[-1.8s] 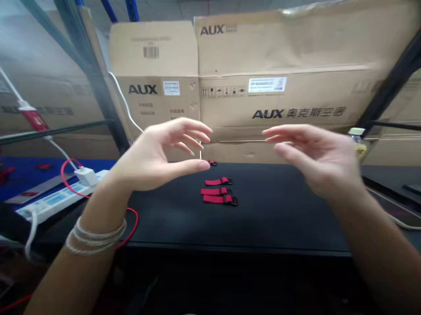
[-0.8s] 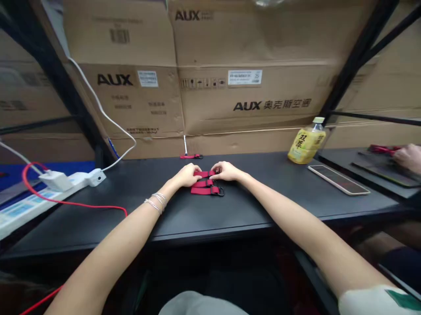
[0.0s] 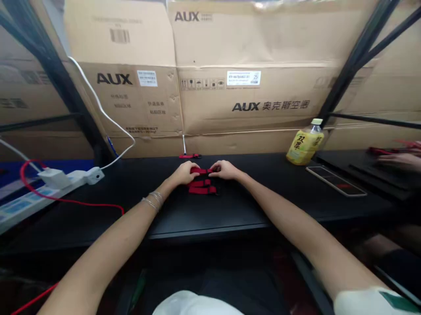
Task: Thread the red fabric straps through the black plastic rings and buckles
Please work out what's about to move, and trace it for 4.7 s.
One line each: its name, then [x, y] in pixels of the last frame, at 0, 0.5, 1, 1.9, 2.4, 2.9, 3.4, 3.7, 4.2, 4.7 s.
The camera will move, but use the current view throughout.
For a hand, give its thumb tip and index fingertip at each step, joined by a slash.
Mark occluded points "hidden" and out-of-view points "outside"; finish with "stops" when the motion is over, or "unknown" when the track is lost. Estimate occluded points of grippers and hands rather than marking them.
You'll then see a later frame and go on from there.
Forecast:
left hand: [199, 174]/[200, 170] [198, 176]/[200, 170] [198, 176]/[199, 171] [199, 176]/[200, 168] [200, 168]/[199, 173] [203, 169]/[203, 171] [205, 168]/[206, 171] [205, 168]/[205, 170] [204, 173]/[203, 171] [207, 175]/[207, 172]
right hand: [210, 176]/[210, 172] [209, 175]/[211, 170] [210, 176]/[210, 172] [209, 169]/[209, 167] [207, 165]/[207, 166] [208, 172]/[206, 165] [207, 173]/[208, 164] [207, 175]/[208, 165] [206, 174]/[205, 168] [208, 178]/[209, 171]

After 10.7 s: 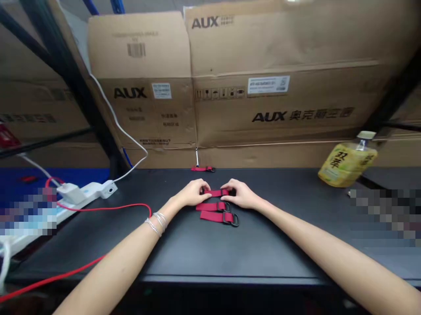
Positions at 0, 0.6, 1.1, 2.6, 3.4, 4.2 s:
left hand: [211, 195]/[210, 192] [212, 195]/[210, 192] [211, 195]/[210, 192] [210, 195]/[210, 191] [210, 195]/[215, 191] [214, 195]/[221, 188]

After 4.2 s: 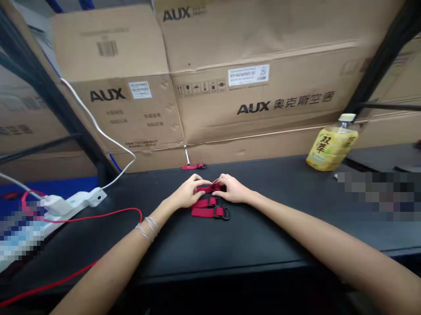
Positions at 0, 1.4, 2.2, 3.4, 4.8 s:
left hand: [204, 192]/[211, 184] [196, 185]/[198, 185] [194, 183]/[194, 185] [202, 179]/[199, 181] [205, 181]/[200, 176]

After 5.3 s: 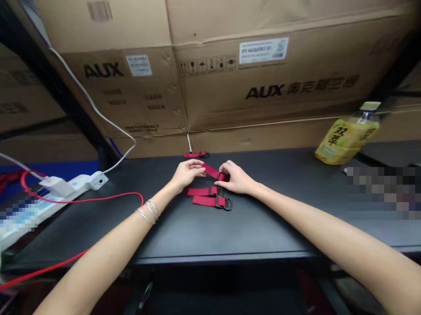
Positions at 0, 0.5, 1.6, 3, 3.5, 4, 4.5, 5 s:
red fabric strap with black buckle and ring: [214, 173] [213, 171] [214, 172] [212, 173] [207, 176] stops
left hand: [208, 169]/[204, 165] [205, 163]/[201, 165] [207, 168]/[203, 166] [201, 174]/[200, 174] [190, 178]/[191, 178] [190, 179]/[190, 180] [189, 180]/[190, 180] [195, 177]/[196, 174]

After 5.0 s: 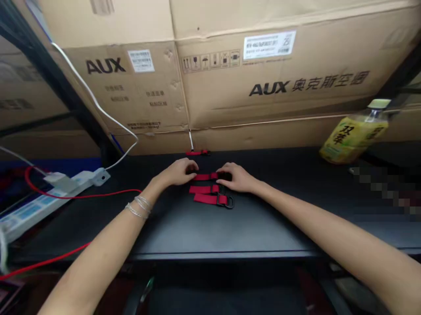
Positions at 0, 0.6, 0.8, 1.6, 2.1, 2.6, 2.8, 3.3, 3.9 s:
left hand: [196, 175]/[198, 172] [202, 180]/[206, 179] [202, 180]/[206, 179] [202, 180]/[205, 180] [188, 172]/[191, 172] [198, 183]/[198, 175] stops
right hand: [218, 181]/[215, 174] [223, 173]/[216, 169] [224, 178]/[214, 175] stops

